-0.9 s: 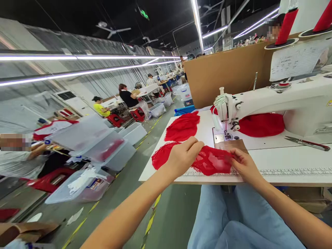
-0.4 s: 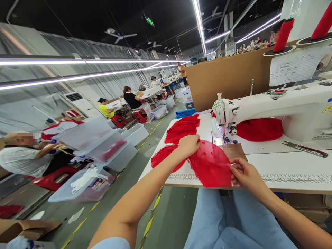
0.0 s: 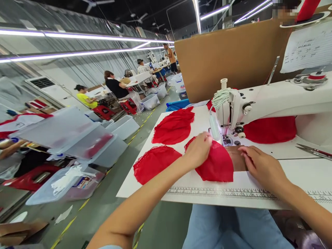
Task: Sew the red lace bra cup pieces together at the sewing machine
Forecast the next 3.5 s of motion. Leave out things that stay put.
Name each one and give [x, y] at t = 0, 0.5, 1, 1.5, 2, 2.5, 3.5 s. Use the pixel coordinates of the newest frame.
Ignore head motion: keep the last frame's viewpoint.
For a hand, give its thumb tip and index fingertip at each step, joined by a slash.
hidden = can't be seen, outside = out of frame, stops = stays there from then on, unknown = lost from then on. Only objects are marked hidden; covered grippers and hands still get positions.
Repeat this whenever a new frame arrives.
red lace and mesh bra cup piece: [213, 162] [208, 151] [207, 152] [207, 150] [207, 150] [207, 149] [206, 147]
left hand: [207, 143]/[211, 141] [218, 147]/[219, 145] [214, 148]/[220, 146] [214, 148]/[221, 142] [215, 147]/[222, 141] [214, 147]/[222, 141] [218, 146]/[222, 148]
right hand: [244, 155]/[236, 151] [237, 156]/[227, 154] [232, 160]/[224, 158] [231, 159]/[223, 156] [231, 159]/[223, 157] [231, 158]/[223, 157] [237, 155]/[226, 153]

